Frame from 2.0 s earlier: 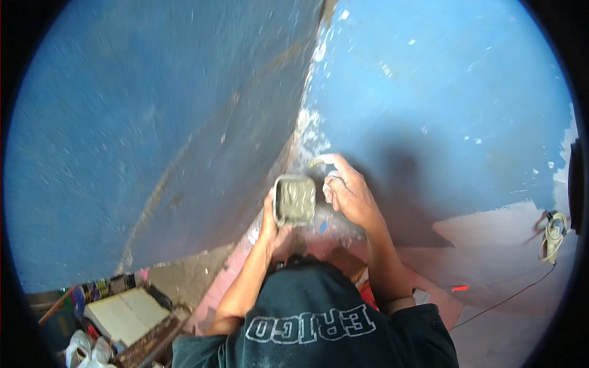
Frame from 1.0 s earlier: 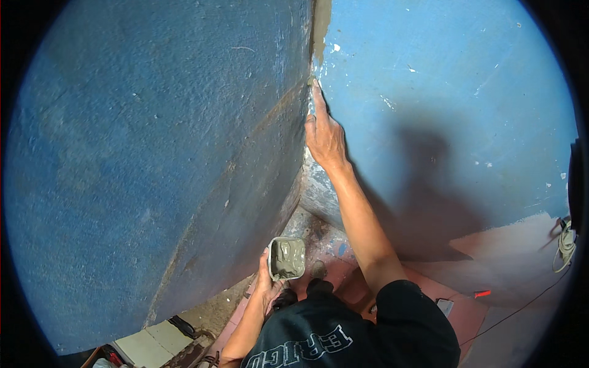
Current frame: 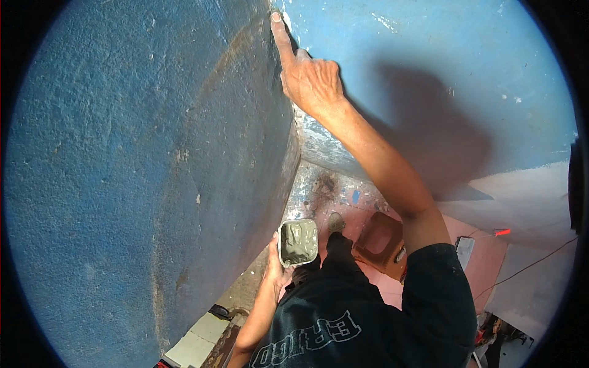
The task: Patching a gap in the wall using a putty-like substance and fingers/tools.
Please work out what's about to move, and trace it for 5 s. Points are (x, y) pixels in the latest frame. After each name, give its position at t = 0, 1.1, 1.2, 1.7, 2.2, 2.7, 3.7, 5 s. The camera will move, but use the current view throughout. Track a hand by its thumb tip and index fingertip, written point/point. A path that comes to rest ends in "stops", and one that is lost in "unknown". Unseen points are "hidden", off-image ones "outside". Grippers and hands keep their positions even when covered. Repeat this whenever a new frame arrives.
small square plastic tub of grey putty: (298, 242) (287, 248) (287, 247) (288, 246) (291, 246) (292, 246) (298, 246) (305, 213)
left hand: (272, 234)/(292, 230) (263, 239)/(285, 234) (263, 238)/(285, 233) (264, 236)/(287, 231) (267, 236)/(290, 230) (267, 237)/(291, 232) (272, 238)/(293, 233) (275, 204)/(304, 198)
right hand: (293, 67)/(281, 20) (300, 67)/(289, 14) (295, 48)/outside (299, 71)/(290, 20) (299, 62)/(290, 8) (280, 46)/outside (295, 34)/outside (351, 233)/(329, 214)

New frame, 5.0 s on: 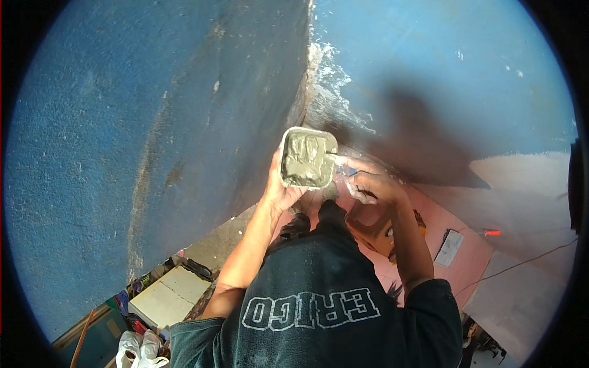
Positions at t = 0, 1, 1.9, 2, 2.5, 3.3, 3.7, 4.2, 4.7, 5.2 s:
small square plastic tub of grey putty: (307, 158) (320, 154) (322, 171) (322, 171) (305, 167) (281, 210) (291, 206) (293, 202) stops
left hand: (279, 145)/(309, 144) (296, 134)/(315, 141) (306, 150)/(316, 159) (305, 151)/(318, 159) (284, 155)/(305, 161) (262, 195)/(275, 200) (272, 192)/(286, 197) (275, 190)/(289, 194) stops
right hand: (354, 181)/(333, 160) (366, 174)/(353, 144) (354, 192)/(340, 173) (354, 194)/(340, 177) (352, 174)/(339, 157) (311, 86)/(309, 84) (309, 76)/(311, 77) (302, 74)/(301, 67) (302, 82)/(305, 84) (302, 73)/(306, 73)

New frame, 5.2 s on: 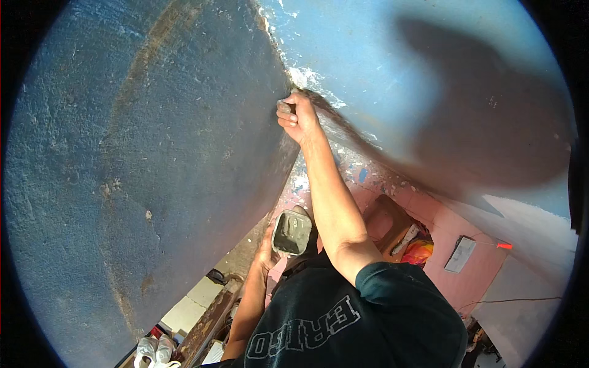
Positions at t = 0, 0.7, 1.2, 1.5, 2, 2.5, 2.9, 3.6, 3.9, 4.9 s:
small square plastic tub of grey putty: (292, 233) (294, 232) (292, 240) (291, 240) (290, 215) (305, 206) (304, 208) (289, 214) (280, 227) (274, 238)
left hand: (271, 222)/(286, 223) (279, 218)/(294, 222) (273, 228)/(290, 229) (270, 229)/(287, 229) (264, 203)/(289, 204) (280, 189)/(300, 191) (280, 193)/(299, 193) (264, 200)/(290, 202) (256, 214)/(282, 215) (251, 227)/(273, 229)
right hand: (287, 97)/(291, 97) (286, 101)/(290, 101) (305, 104)/(309, 107) (300, 92)/(301, 94) (333, 178)/(318, 153) (323, 224)/(309, 195) (311, 225)/(302, 205) (320, 163)/(309, 138) (294, 56)/(284, 9) (297, 82)/(284, 39)

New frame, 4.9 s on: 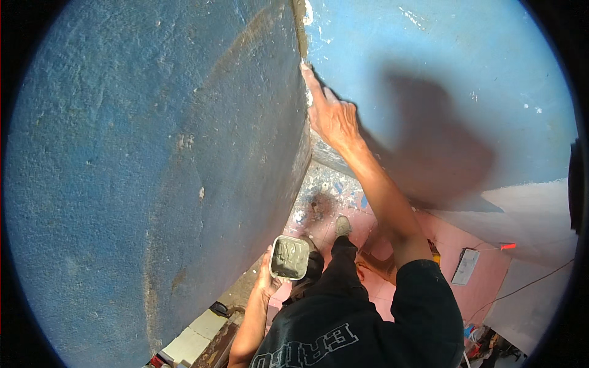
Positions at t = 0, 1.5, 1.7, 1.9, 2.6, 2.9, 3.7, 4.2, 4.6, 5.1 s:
right hand: (316, 102)/(308, 63) (310, 76)/(302, 33) (319, 99)/(311, 59) (305, 73)/(302, 24) (317, 83)/(307, 58) (319, 63)/(311, 32) (317, 64)/(308, 16) (318, 61)/(317, 5) (323, 85)/(314, 35) (325, 64)/(313, 16)

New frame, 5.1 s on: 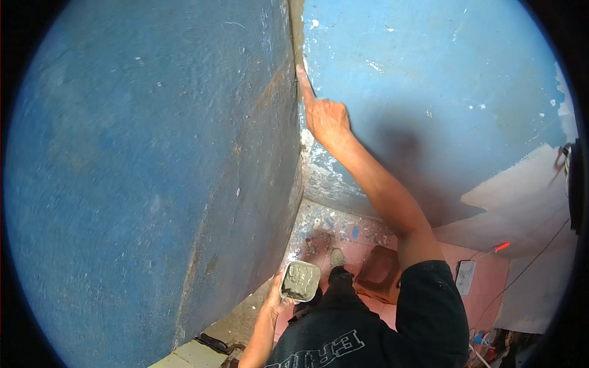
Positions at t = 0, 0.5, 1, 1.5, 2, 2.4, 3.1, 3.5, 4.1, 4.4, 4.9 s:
small square plastic tub of grey putty: (300, 282) (295, 280) (298, 273) (298, 273) (297, 268) (298, 266) (301, 261) (302, 257) (311, 258) (322, 262) (315, 256)
left hand: (279, 269)/(298, 272) (275, 268)/(296, 268) (276, 262)/(297, 262) (278, 262)/(298, 262) (276, 256)/(297, 258) (277, 255)/(298, 255) (279, 248)/(300, 246) (273, 227)/(296, 225) (283, 219)/(303, 219) (301, 239)/(318, 238) (292, 254)/(301, 251)
right hand: (317, 109)/(308, 71) (316, 101)/(310, 61) outside (310, 65)/(310, 15) outside (320, 98)/(313, 57) (311, 28)/outside (319, 91)/(313, 64) (360, 203)/(363, 203) (367, 209)/(368, 207) (376, 220)/(374, 220)

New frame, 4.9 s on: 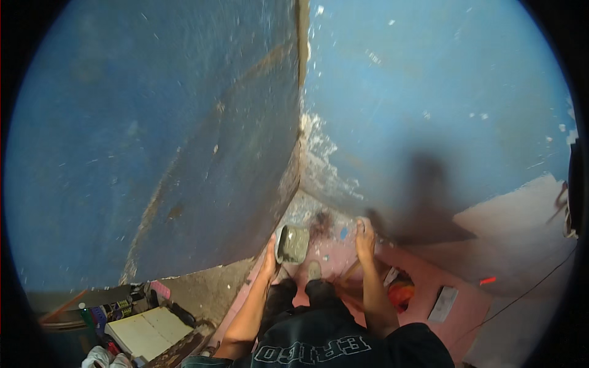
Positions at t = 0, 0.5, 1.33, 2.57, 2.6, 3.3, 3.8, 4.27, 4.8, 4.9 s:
small square plastic tub of grey putty: (293, 244) (286, 228) (298, 208) (300, 205) (298, 207) (294, 212) stops
left hand: (270, 237)/(281, 237) (269, 221)/(278, 223) (284, 201)/(296, 199) (285, 204)/(296, 201) (284, 204)/(295, 201) (284, 204)/(294, 206) stops
right hand: (360, 220)/(358, 221) (339, 185)/(343, 177) (334, 188)/(338, 178) (307, 207)/(299, 203) (307, 204)/(299, 200) (313, 131)/(310, 110) (311, 138)/(309, 118) (317, 128)/(310, 108) (311, 141)/(310, 119) (311, 141)/(310, 119)

